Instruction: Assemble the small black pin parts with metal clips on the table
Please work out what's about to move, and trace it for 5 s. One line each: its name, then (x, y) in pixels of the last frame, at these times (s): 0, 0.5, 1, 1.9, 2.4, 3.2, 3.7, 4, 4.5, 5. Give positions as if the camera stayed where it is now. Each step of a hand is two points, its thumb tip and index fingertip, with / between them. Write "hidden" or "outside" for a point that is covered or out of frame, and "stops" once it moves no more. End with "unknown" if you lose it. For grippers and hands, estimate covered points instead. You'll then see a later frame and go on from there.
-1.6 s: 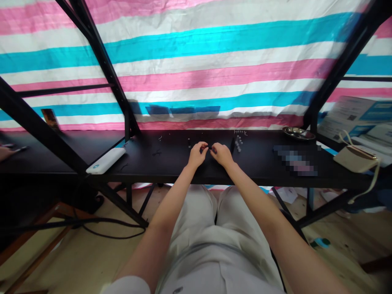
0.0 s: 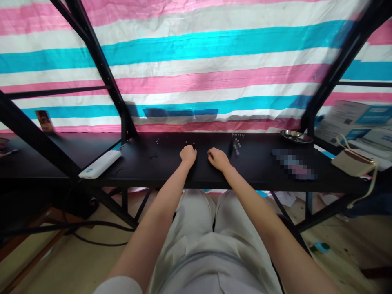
small black pin part: hidden hidden hidden hidden (231, 147) (211, 151) (213, 148) (214, 150) (215, 150) (219, 152)
small metal clip: hidden hidden hidden hidden hidden (236, 152) (221, 149) (219, 151) (219, 151) hidden
left hand: (195, 150)/(193, 151) (194, 150)/(192, 151) (193, 150)/(191, 151) (212, 150)/(210, 149) (229, 155)/(233, 147) (211, 152)/(211, 151) (211, 150)/(211, 148) (213, 150)/(213, 149) (213, 151)/(215, 147) (214, 156)/(220, 146)
right hand: (210, 155)/(208, 155) (210, 155)/(207, 155) (210, 155)/(208, 155) (232, 142)/(231, 139) (241, 150)/(247, 144) (237, 154)/(238, 154) (223, 154)/(224, 154) stops

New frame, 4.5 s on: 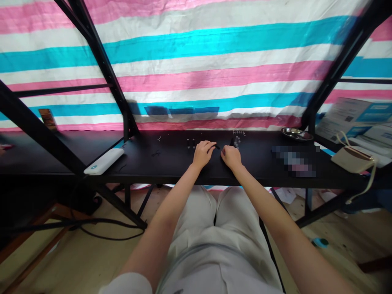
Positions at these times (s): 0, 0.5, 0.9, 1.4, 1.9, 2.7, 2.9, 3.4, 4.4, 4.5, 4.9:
small black pin part: (216, 147) (220, 149) (219, 149) (219, 150) (215, 150) (202, 144) stops
left hand: (214, 148)/(216, 144) (215, 153)/(221, 143) (216, 149)/(218, 146) (217, 151)/(218, 148) (217, 152)/(215, 153) (203, 148)/(201, 148) (200, 148)/(199, 148) (199, 146)/(197, 147) (229, 151)/(233, 139) (230, 151)/(233, 140) (230, 148)/(230, 147)
right hand: (223, 152)/(223, 153) (222, 151)/(223, 152) (221, 152)/(222, 152) (220, 152)/(221, 153) (217, 153)/(218, 155) (217, 155)/(215, 153) (217, 154)/(215, 153) (217, 154)/(215, 153) (236, 151)/(238, 149) stops

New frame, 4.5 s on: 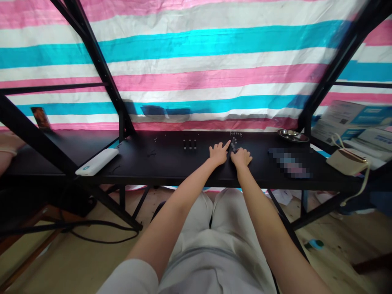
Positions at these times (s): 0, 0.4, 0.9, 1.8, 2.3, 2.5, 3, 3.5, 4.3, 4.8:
small black pin part: (229, 146) (227, 147) (211, 150) (210, 145) (213, 147) (214, 149) (218, 151) (221, 151) (221, 150) (215, 150)
small metal clip: hidden hidden (233, 149) (218, 148) (218, 150) hidden hidden hidden hidden hidden
left hand: (227, 152)/(230, 141) (227, 149)/(227, 148) (212, 148)/(211, 147) (210, 146)/(209, 144) (209, 147)/(210, 141) (212, 150)/(214, 144) (217, 151)/(217, 146) (219, 152)/(220, 148) (214, 155)/(222, 144) (210, 151)/(212, 140)
right hand: (233, 152)/(235, 151) (232, 151)/(235, 150) (233, 151)/(235, 150) (221, 152)/(222, 154) (220, 153)/(221, 154) (220, 154)/(221, 153) (220, 155)/(221, 155) (219, 155)/(222, 155) (221, 152)/(223, 153) (218, 150)/(219, 152)

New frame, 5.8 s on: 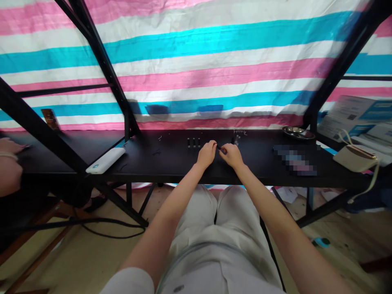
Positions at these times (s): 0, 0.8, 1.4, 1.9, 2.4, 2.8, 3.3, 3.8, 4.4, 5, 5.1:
small black pin part: (219, 149) (217, 146) (209, 144) (205, 142) stops
small black pin part: hidden hidden hidden hidden hidden hidden hidden (233, 143) (227, 146) (220, 148) (220, 148)
left hand: (215, 145)/(217, 144) (218, 148)/(217, 148) (210, 147)/(209, 147) (207, 145)/(204, 146) (206, 145)/(204, 145) (206, 146)/(203, 146) (222, 155)/(220, 155) (232, 149)/(234, 136) (227, 147)/(227, 146) (220, 148)/(219, 147) (220, 148)/(219, 147)
right hand: (220, 151)/(221, 152) (220, 150)/(221, 152) (218, 155)/(215, 151) (219, 154)/(216, 152) (220, 153)/(217, 153) (220, 153)/(217, 152) (236, 150)/(239, 149) (234, 148)/(240, 146) (234, 147)/(240, 145) stops

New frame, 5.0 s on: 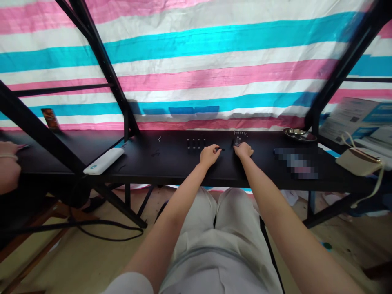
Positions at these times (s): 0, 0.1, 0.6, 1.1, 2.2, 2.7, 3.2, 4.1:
small metal clip: hidden hidden hidden (237, 146) (225, 146) (224, 147) (223, 147) hidden
right hand: (235, 146)/(239, 146) (235, 146)/(238, 146) (236, 147)/(238, 146) (236, 148)/(237, 149) (229, 148)/(230, 149) (228, 148)/(229, 150) (227, 148)/(228, 149) (224, 149)/(224, 151)

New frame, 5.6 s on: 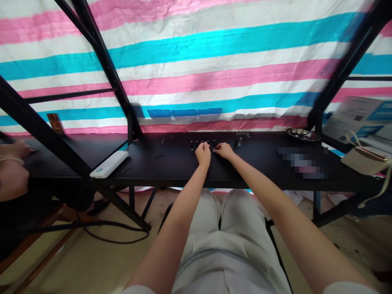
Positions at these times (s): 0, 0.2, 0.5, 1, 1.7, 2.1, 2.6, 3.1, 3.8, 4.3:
small black pin part: (236, 143) (236, 143) (236, 143) (232, 145) (222, 149) (220, 145) (222, 147) (222, 148) (219, 145) (219, 145)
small metal clip: (240, 142) (240, 142) (240, 142) hidden hidden (225, 146) (226, 147) hidden hidden hidden
left hand: (206, 142)/(211, 147) (207, 142)/(211, 147) (211, 144)/(214, 150) (214, 145)/(216, 151) (221, 151)/(223, 148) (215, 146)/(218, 144) (219, 148)/(221, 146) (218, 146)/(218, 144) (208, 144)/(211, 144) (208, 144)/(211, 144)
right hand: (213, 151)/(215, 149) (225, 152)/(225, 150) (240, 150)/(244, 147) (231, 147)/(232, 148) (223, 151)/(223, 151) (228, 148)/(228, 149) (227, 149)/(227, 149) (224, 151)/(224, 150) (217, 149)/(218, 149) (217, 149)/(218, 147)

